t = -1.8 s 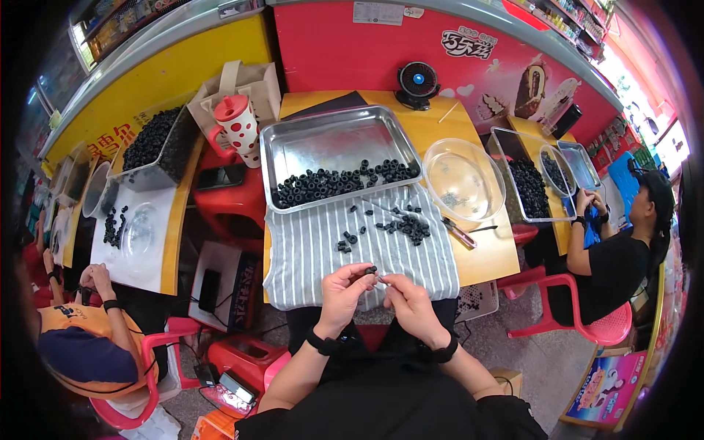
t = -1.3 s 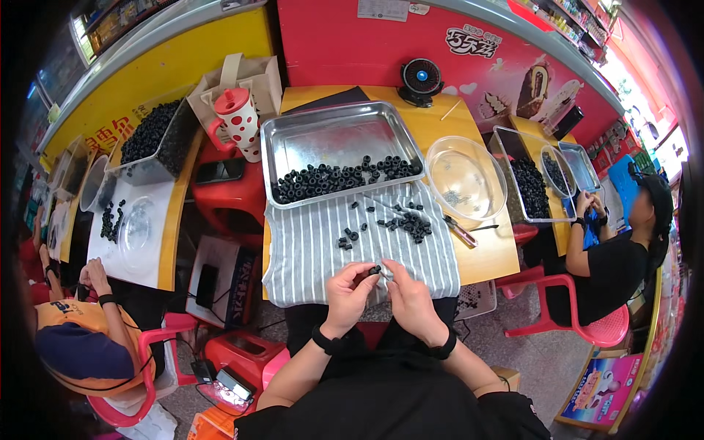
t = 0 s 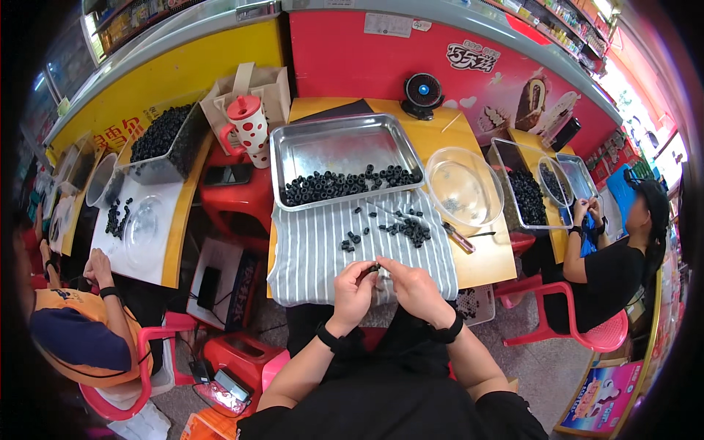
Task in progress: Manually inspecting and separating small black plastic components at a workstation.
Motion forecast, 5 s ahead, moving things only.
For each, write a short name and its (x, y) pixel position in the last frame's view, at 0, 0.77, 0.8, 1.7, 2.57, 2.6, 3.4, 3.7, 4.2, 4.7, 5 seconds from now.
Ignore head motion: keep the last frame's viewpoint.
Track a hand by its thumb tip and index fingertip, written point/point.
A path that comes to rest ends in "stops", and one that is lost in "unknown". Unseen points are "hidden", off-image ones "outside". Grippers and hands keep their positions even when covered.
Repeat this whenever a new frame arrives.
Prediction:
small black plastic ring: (374, 267) (363, 262) (364, 259) (353, 264) (366, 271) (365, 270) (365, 268) (369, 271) stops
small black plastic insert: hidden (376, 255) (376, 255) hidden (375, 253) (375, 255) (374, 269) (373, 271) hidden hidden hidden
left hand: (373, 273)/(375, 263) (361, 267)/(365, 255) (361, 265)/(365, 254) (349, 266)/(354, 256) (356, 271)/(366, 263) (356, 271)/(366, 263) (357, 270)/(365, 262) (360, 273)/(367, 263) (364, 276)/(370, 266) stops
right hand: (396, 279)/(381, 256) (423, 253)/(421, 246) (417, 254)/(415, 246) (376, 268)/(370, 262) (377, 262)/(378, 263) (382, 258)/(382, 258) (380, 266)/(376, 263) (379, 269)/(379, 268) (378, 270)/(378, 270) stops

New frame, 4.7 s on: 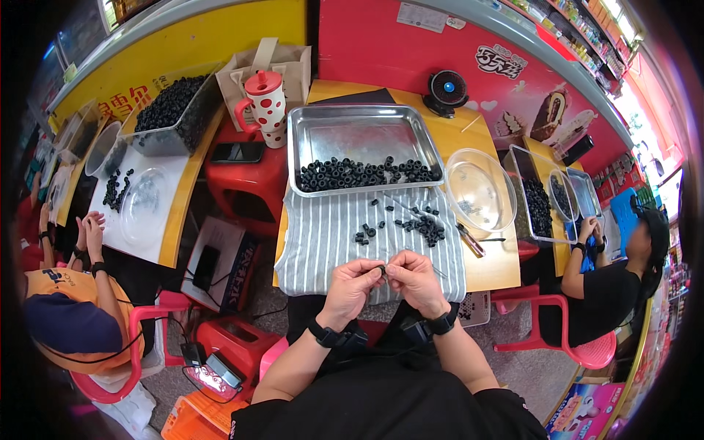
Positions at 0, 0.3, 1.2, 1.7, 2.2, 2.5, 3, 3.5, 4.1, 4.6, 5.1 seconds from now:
right hand: (389, 266)/(392, 268) (388, 267)/(393, 271) (389, 268)/(392, 272) (387, 267)/(392, 271) (377, 272)/(394, 275) (376, 274)/(392, 275) (376, 276)/(383, 268) (380, 277)/(382, 269) (388, 282)/(384, 278) (398, 277)/(399, 274) (391, 272)/(396, 274)

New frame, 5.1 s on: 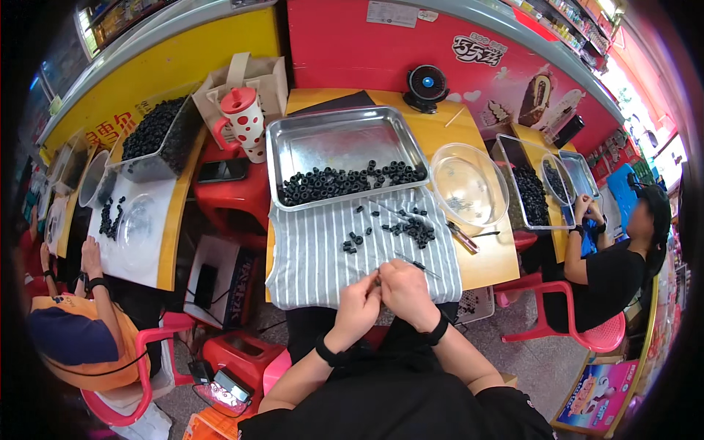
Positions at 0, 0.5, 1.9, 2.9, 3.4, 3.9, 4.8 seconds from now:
left hand: (378, 286)/(381, 270) (405, 288)/(409, 279) unknown
right hand: (383, 278)/(388, 279) (369, 291)/(363, 279) (412, 308)/(415, 299) (419, 288)/(420, 288) (385, 261)/(387, 254) (363, 248)/(363, 242) (409, 251)/(408, 248)

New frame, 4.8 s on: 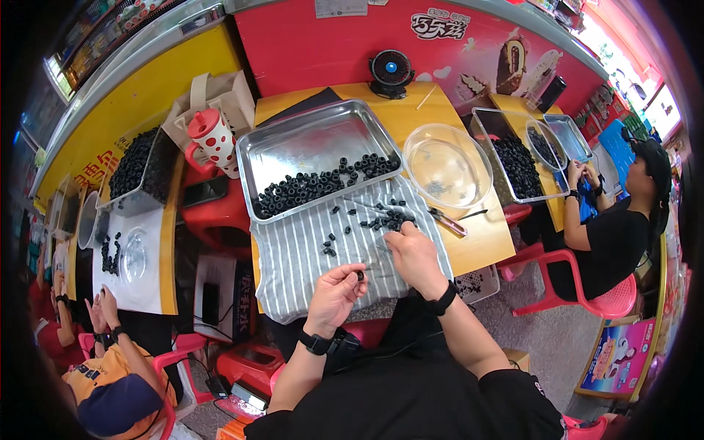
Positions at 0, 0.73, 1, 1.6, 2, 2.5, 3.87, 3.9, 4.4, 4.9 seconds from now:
small black plastic ring: (360, 275) (362, 274) (357, 277) (343, 288) (355, 281) (356, 280) (362, 280) (362, 280) (360, 276) (352, 280)
left hand: (352, 274)/(361, 265) (359, 279)/(367, 266) (352, 281)/(359, 267) (335, 290)/(344, 281) (346, 284)/(354, 271) (349, 284)/(355, 272) (359, 285)/(361, 276) (359, 285)/(362, 275) (353, 281)/(361, 267) (340, 278)/(358, 271)
right hand: (394, 245)/(393, 241) (371, 275)/(370, 272) (364, 280)/(361, 274) (341, 255)/(344, 248) (372, 276)/(364, 270) (366, 284)/(362, 277) (366, 286)/(370, 284) (366, 286)/(370, 284) (358, 284)/(369, 277) (349, 287)/(365, 281)

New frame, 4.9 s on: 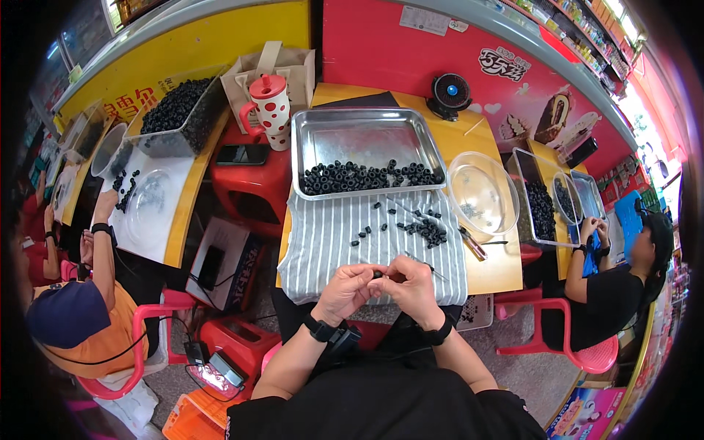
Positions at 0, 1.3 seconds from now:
left hand: (367, 271)/(384, 268) (355, 263)/(371, 253)
right hand: (373, 281)/(390, 279) (484, 243)/(486, 234)

